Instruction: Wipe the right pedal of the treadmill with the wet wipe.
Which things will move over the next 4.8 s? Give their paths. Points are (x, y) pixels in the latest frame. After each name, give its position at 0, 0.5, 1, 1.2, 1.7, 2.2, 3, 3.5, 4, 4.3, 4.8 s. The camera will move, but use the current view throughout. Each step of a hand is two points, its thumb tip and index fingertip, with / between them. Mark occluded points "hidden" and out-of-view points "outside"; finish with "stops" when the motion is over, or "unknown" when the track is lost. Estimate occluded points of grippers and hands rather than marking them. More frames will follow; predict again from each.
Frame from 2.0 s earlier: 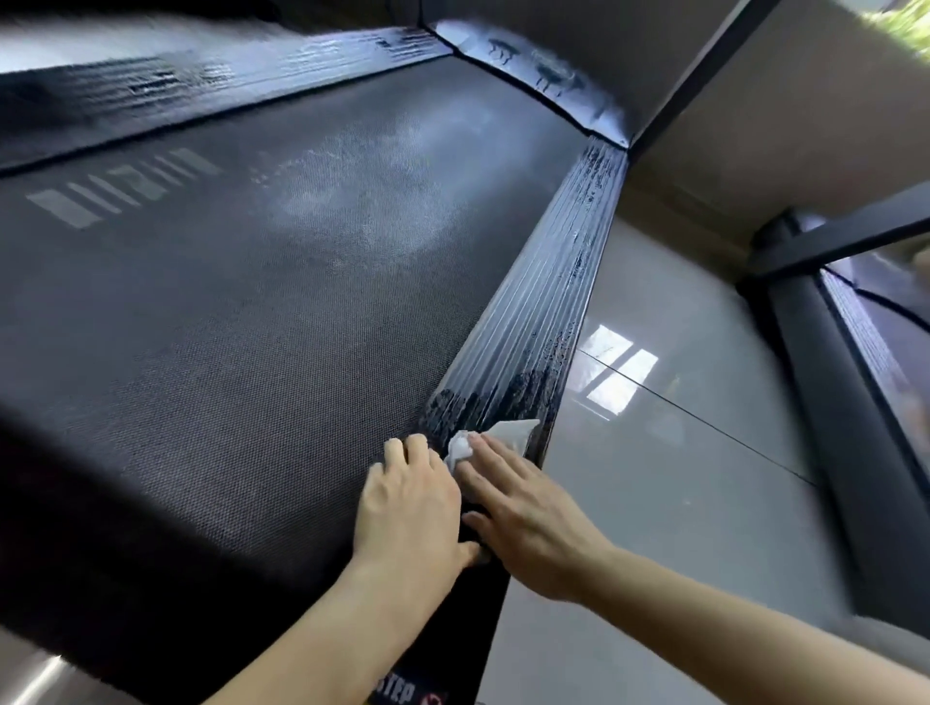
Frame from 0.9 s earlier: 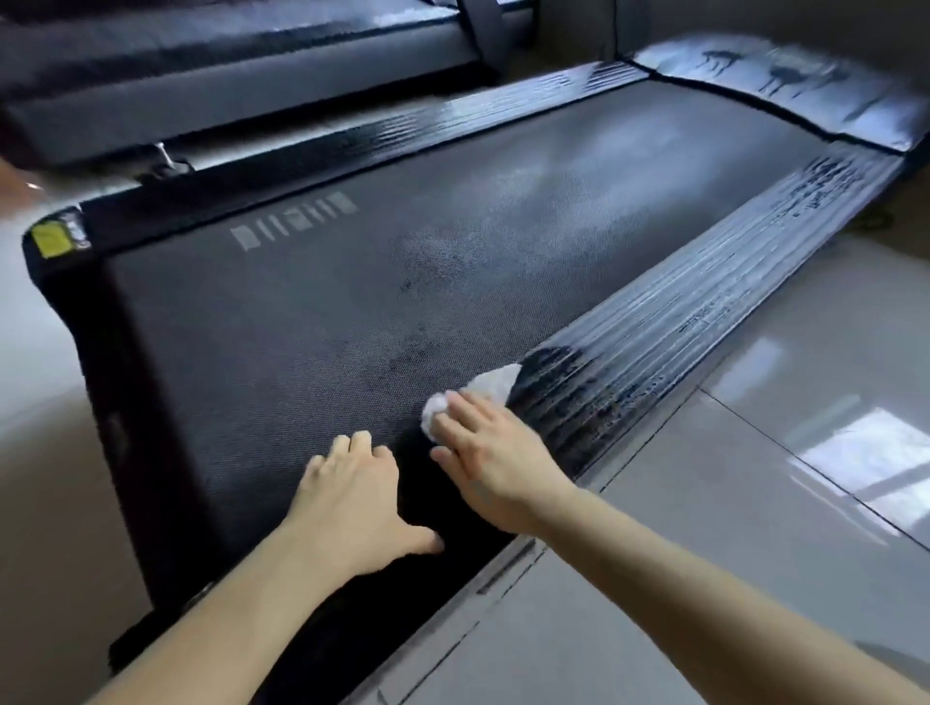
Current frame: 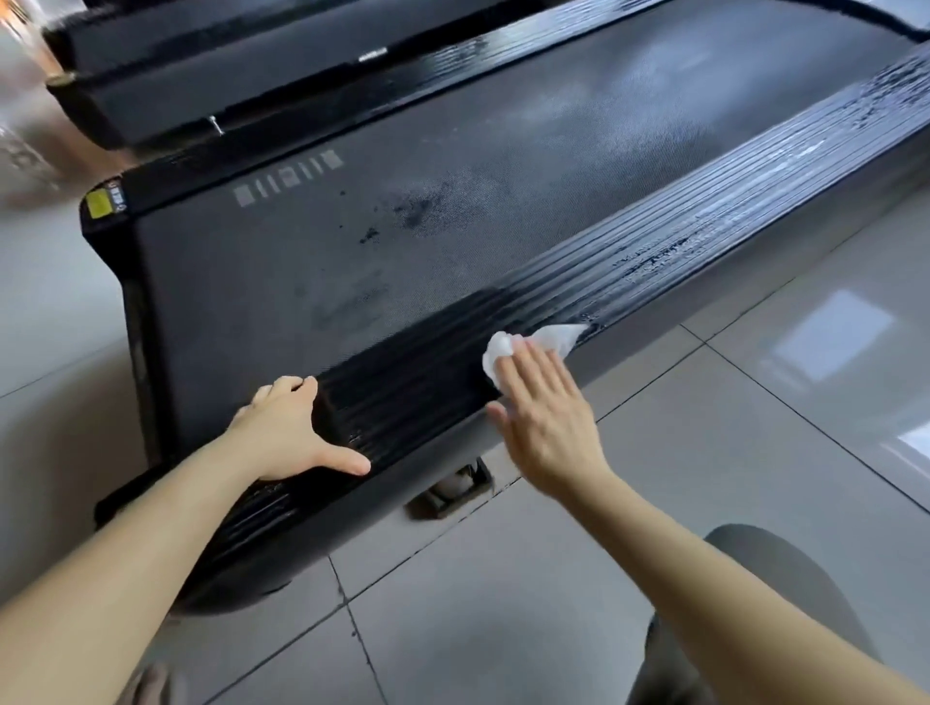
white wet wipe: (526, 349) (461, 451) (555, 398) (442, 467) (537, 430) (496, 454) (543, 420) (526, 433) (452, 475) (587, 379) (603, 387)
left hand: (373, 466)/(311, 373) (373, 473)/(305, 378) (370, 472)/(309, 376) (366, 470)/(307, 373) (368, 469)/(309, 373) (369, 470)/(309, 377) (371, 473)/(314, 379) (432, 465)/(385, 359) (480, 412)/(408, 332) (484, 403)/(422, 315) (521, 402)/(445, 330)
right hand: (493, 398)/(508, 358) (397, 430)/(471, 434) (527, 352)/(572, 382) (379, 441)/(461, 440) (535, 402)/(529, 418) (547, 406)/(488, 430) (596, 390)/(548, 412) (584, 390)/(523, 404) (520, 421)/(466, 438) (652, 352)/(584, 366) (655, 356)/(587, 371)

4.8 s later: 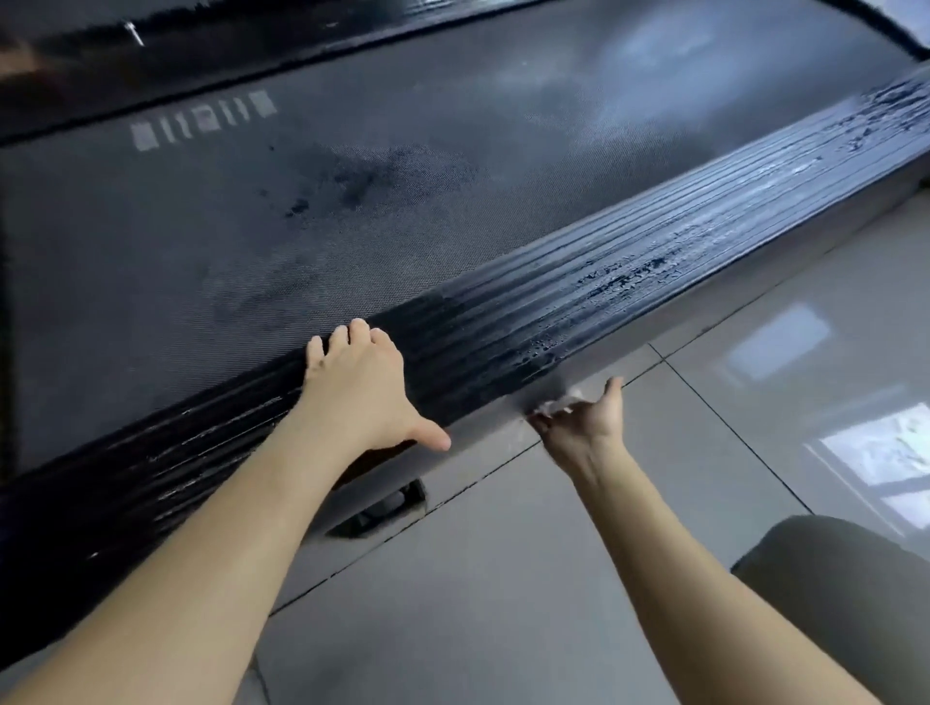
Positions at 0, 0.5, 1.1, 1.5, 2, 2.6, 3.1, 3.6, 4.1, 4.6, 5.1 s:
white wet wipe: (557, 406) (507, 425) (490, 438) (570, 385) (589, 367) (596, 357) (530, 333) (431, 330) (518, 278) (601, 248) (566, 334)
left hand: (460, 442)/(378, 341) (462, 443)/(377, 320) (456, 444)/(371, 323) (455, 441)/(370, 320) (450, 441)/(370, 324) (453, 442)/(371, 326) (456, 443)/(373, 325) (455, 440)/(372, 325) (468, 446)/(376, 336) (530, 380)/(453, 308) (521, 378)/(464, 295)
right hand: (615, 377)/(540, 386) (567, 372)/(505, 412) (565, 368)/(492, 405) (614, 319)/(565, 341) (650, 297)/(600, 323) (631, 282)/(605, 294) (513, 387)/(515, 364) (424, 379)/(424, 359) (478, 319)/(496, 299) (574, 281)/(583, 267) (525, 347)/(553, 333)

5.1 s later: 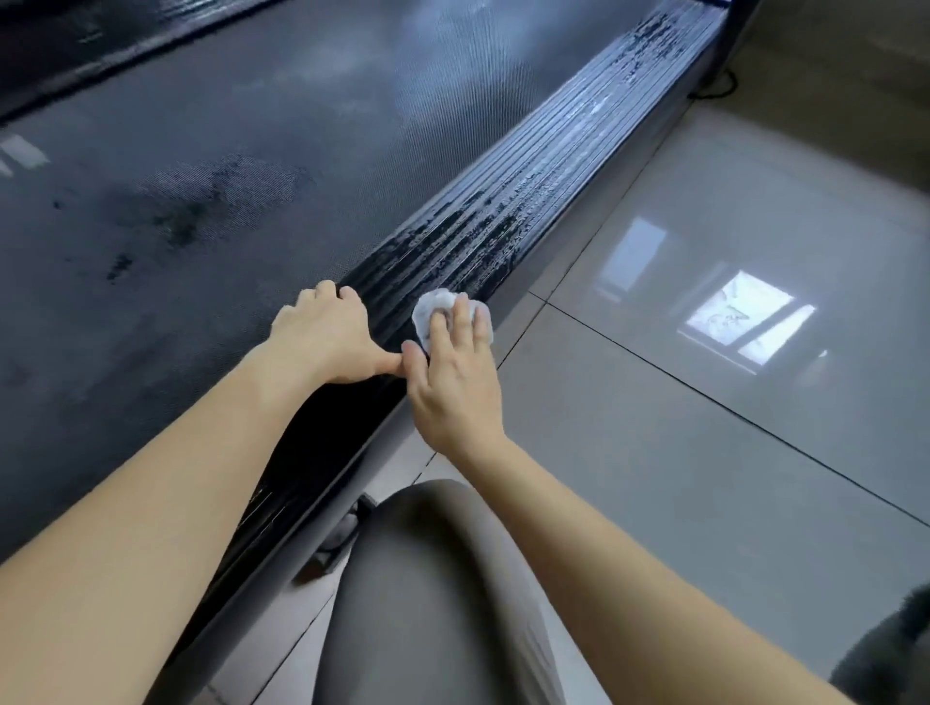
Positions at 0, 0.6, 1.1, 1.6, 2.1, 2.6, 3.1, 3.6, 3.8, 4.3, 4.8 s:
white wet wipe: (449, 313) (517, 287) (518, 312) (410, 438) (414, 432) (430, 418) (489, 338) (524, 275) (482, 357) (490, 329) (494, 280)
left hand: (420, 366)/(342, 303) (465, 334)/(389, 246) (493, 323)/(406, 272) (479, 324)/(400, 260) (477, 326)/(400, 262) (477, 327)/(398, 257) (477, 328)/(398, 260) (476, 327)/(400, 254) (474, 328)/(398, 250) (478, 328)/(398, 258) (447, 338)/(381, 285)
right hand: (414, 336)/(438, 314) (496, 272)/(524, 278) (527, 279)/(508, 309) (457, 393)/(386, 422) (458, 381)/(398, 407) (472, 357)/(422, 366) (516, 304)/(495, 318) (529, 274)/(533, 264) (484, 333)/(477, 342) (465, 332)/(493, 318) (450, 296)/(487, 271)

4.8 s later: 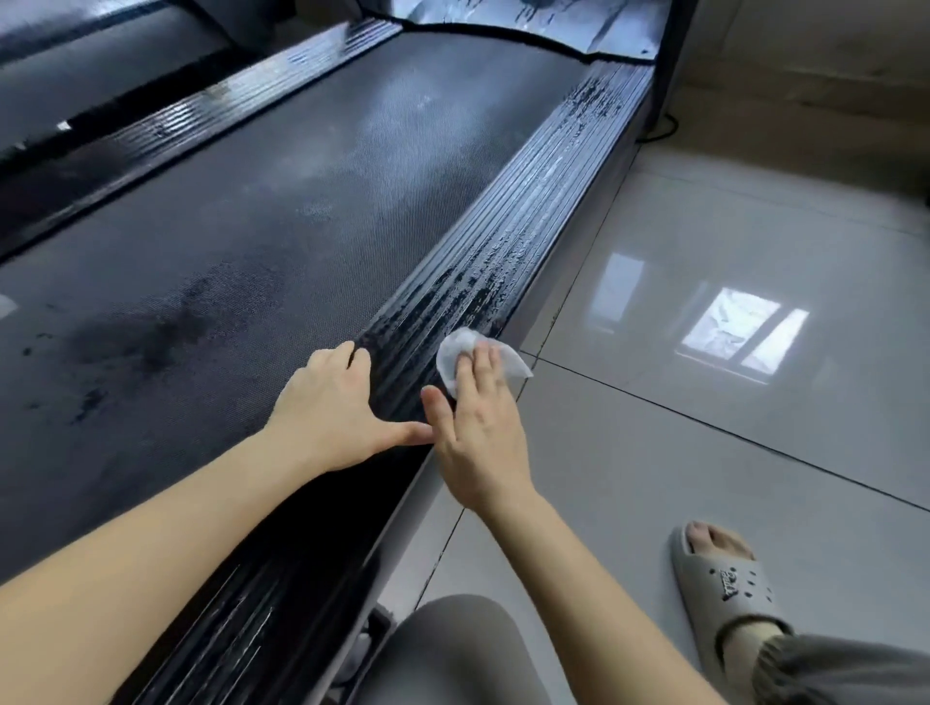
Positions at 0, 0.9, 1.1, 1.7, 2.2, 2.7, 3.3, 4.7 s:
white wet wipe: (477, 358) (449, 280) (385, 326) (362, 333) (474, 307) (493, 320) (543, 287) (485, 428)
left hand: (437, 429)/(362, 379) (411, 449)/(339, 384) (414, 457)/(338, 382) (415, 456)/(339, 383) (412, 450)/(339, 386) (414, 456)/(333, 393) (491, 393)/(436, 297) (507, 317)/(468, 280)
right hand: (432, 385)/(469, 347) (422, 316)/(437, 274) (370, 367)/(380, 342) (359, 368)/(365, 361) (438, 355)/(461, 311) (449, 346)/(494, 308) (518, 273)/(538, 279) (477, 422)/(484, 411)

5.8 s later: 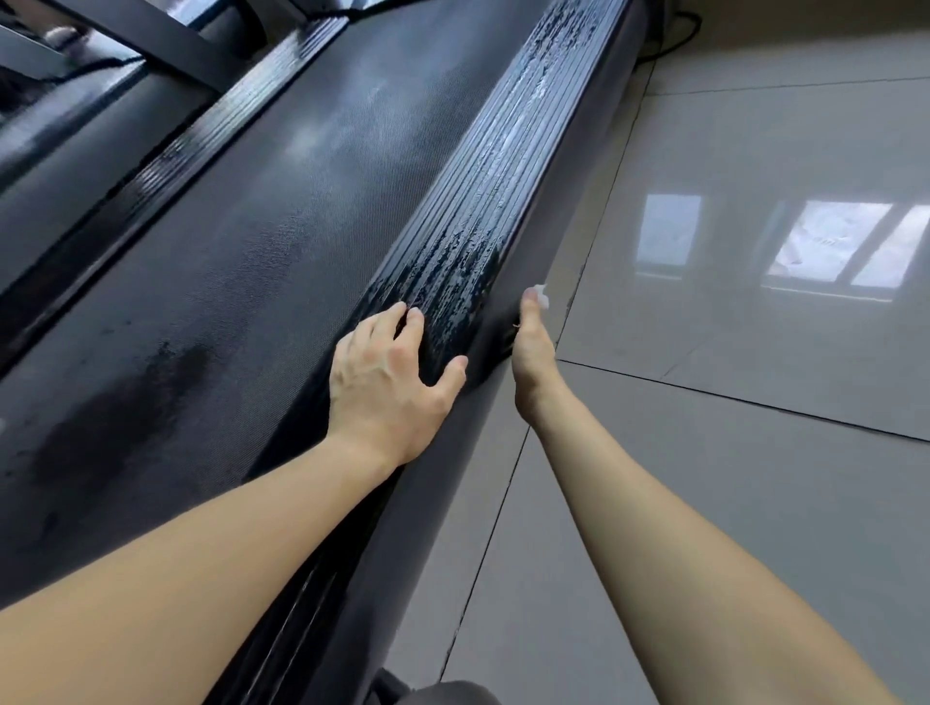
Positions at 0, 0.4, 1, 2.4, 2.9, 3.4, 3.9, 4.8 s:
white wet wipe: (538, 298) (526, 354) (545, 283) (508, 293) (500, 302) (441, 301) (418, 310) (403, 231)
left hand: (459, 356)/(411, 316) (460, 362)/(413, 321) (455, 363)/(412, 319) (461, 363)/(413, 320) (462, 363)/(413, 323) (451, 366)/(416, 321) (452, 392)/(344, 355) (431, 412)/(366, 376)
right hand: (527, 283)/(519, 295) (521, 328)/(522, 334) (544, 258)/(548, 273) (471, 324)/(506, 271) (470, 331)/(480, 298) (444, 363)/(429, 328) (429, 363)/(437, 347) (401, 274)/(411, 261)

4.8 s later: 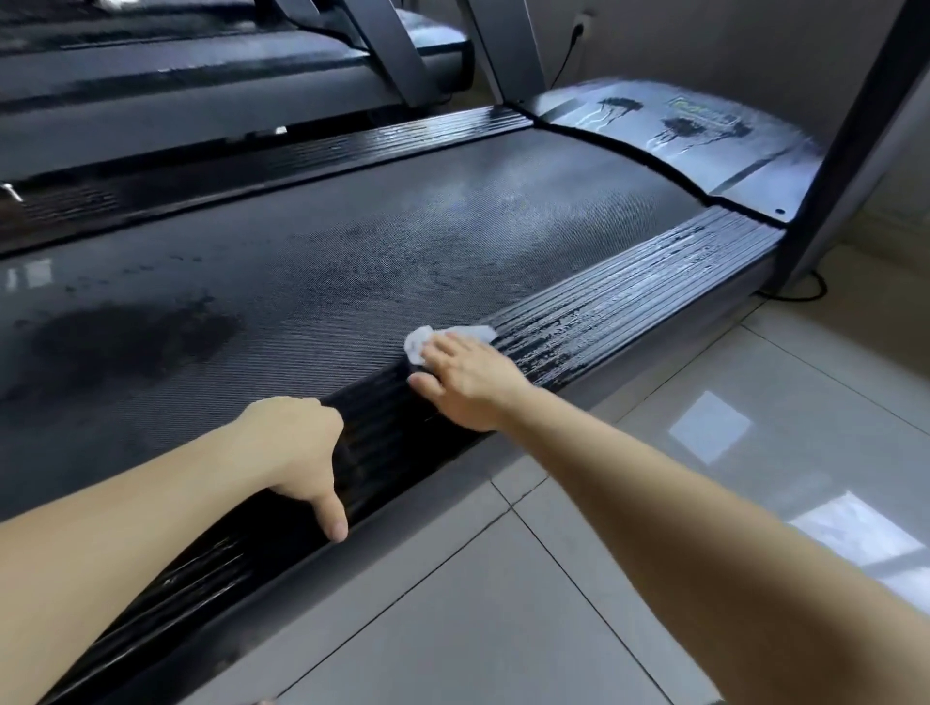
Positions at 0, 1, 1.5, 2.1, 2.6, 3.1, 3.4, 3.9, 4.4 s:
white wet wipe: (443, 340) (429, 420) (486, 403) (496, 447) (511, 455) (496, 476) (590, 409) (611, 389) (648, 347)
left hand: (347, 525)/(318, 458) (417, 498)/(368, 422) (442, 495)/(396, 418) (435, 487)/(393, 420) (520, 421)/(465, 373) (520, 425)/(470, 375) (520, 428)/(472, 388) stops
right hand: (416, 376)/(436, 364) (412, 478)/(423, 437) (448, 452)/(471, 410) (438, 455)/(509, 426) (473, 461)/(534, 436) (527, 449)/(500, 447) (637, 374)/(603, 374) (639, 367)/(617, 378) (637, 324)/(649, 341)

